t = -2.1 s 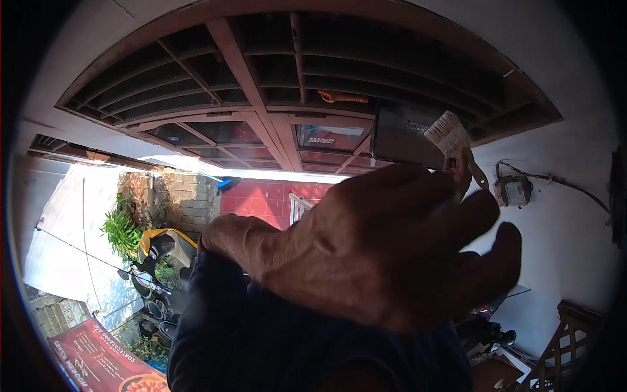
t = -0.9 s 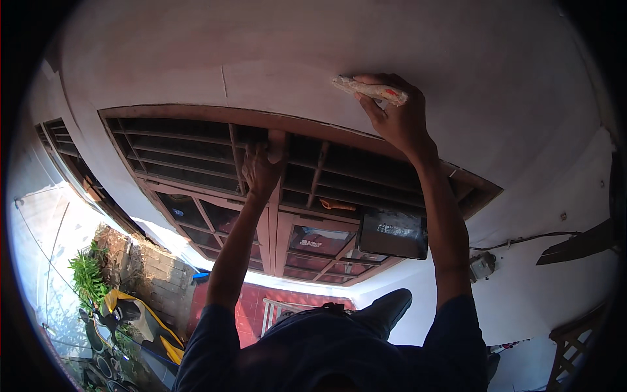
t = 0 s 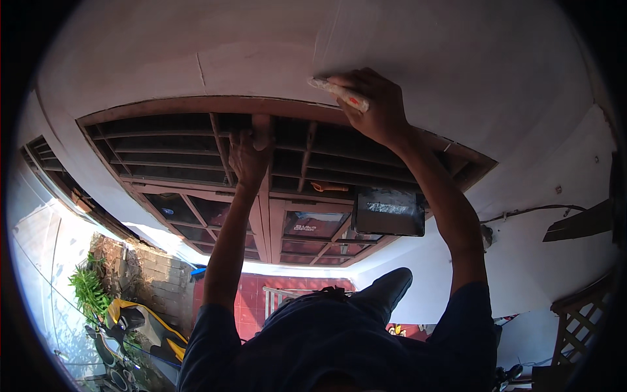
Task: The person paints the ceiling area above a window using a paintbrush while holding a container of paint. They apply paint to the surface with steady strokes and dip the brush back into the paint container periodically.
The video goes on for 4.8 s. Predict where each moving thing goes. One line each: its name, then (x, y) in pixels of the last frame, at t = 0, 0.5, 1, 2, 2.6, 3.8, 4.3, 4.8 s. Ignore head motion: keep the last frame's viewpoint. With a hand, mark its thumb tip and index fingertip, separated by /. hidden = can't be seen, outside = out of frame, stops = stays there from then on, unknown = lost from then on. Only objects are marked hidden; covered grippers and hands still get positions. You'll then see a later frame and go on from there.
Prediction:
wide paintbrush with wooden handle: (339, 92) (340, 104) (350, 99) (382, 77) (395, 6) hidden outside outside
right hand: (339, 98)/(335, 80) (338, 104)/(334, 92) (350, 102)/(347, 90) (373, 84)/(372, 72) (400, 11)/outside unknown

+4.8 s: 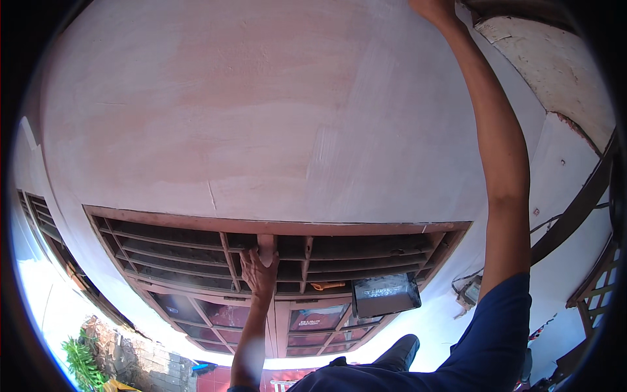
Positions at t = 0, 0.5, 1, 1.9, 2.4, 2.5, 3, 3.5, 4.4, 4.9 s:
wide paintbrush with wooden handle: (355, 92) (343, 144) (382, 96) (441, 28) (447, 50) (451, 45) (459, 28) (433, 61) (364, 147) (421, 91)
right hand: outside (347, 148)/(339, 132) outside (436, 28)/(435, 19) (441, 47)/(440, 36) (443, 43)/(444, 33) (453, 29)/(455, 20) outside (371, 145)/(363, 130) (407, 99)/(408, 86)

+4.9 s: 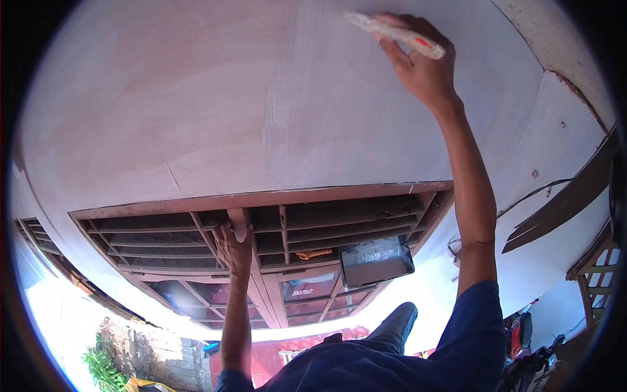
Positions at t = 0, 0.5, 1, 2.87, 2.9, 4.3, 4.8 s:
wide paintbrush with wooden handle: (394, 33) (358, 213) (361, 270) (294, 141) (292, 126) (325, 142) (330, 201)
left hand: (250, 227)/(229, 223) (248, 227)/(228, 220) (241, 225)/(222, 219) (204, 215)/(198, 216) stops
right hand: (378, 44)/(376, 29) (355, 215)/(358, 202) (359, 272)/(361, 261) (291, 161)/(291, 150) (289, 144)/(293, 133) (330, 140)/(319, 126) (323, 207)/(321, 191)

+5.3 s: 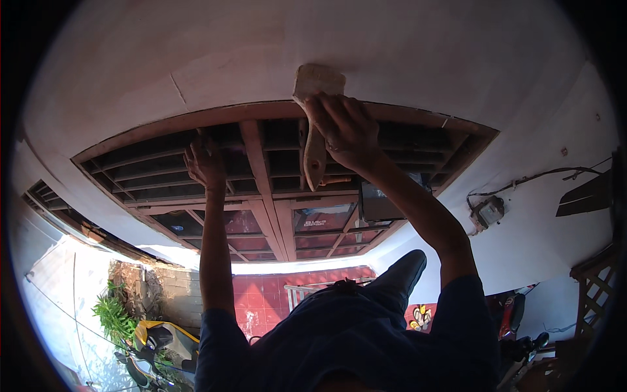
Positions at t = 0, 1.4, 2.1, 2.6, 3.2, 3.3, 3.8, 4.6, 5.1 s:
wide paintbrush with wooden handle: (316, 116) hidden outside (316, 40) hidden hidden (339, 74) (372, 143) (410, 204)
left hand: (210, 138)/(200, 137) (212, 141)/(203, 140) (217, 141)/(208, 138) (213, 142)/(203, 141) (215, 141)/(206, 138) (215, 142)/(205, 139) (212, 144)/(202, 141) (234, 192)/(222, 185) (254, 332)/(255, 335)

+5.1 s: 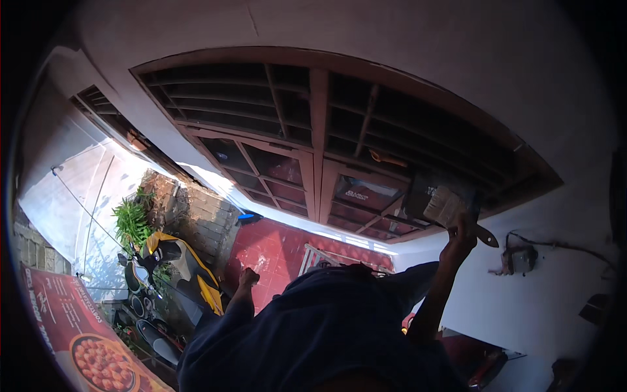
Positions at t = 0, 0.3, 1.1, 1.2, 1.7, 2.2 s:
wide paintbrush with wooden handle: (458, 218) (466, 203) (441, 199) (442, 198) (464, 206) (461, 216)
left hand: (257, 275)/(257, 278) (271, 259)/(269, 261) (266, 267)/(265, 268) (268, 265)/(267, 265) (279, 258)/(276, 257) (276, 257)/(272, 256)
right hand: (461, 216)/(465, 213) (462, 202)/(471, 201) (431, 203)/(442, 204) (432, 203)/(442, 204) (455, 204)/(463, 199) (466, 219)/(466, 214)

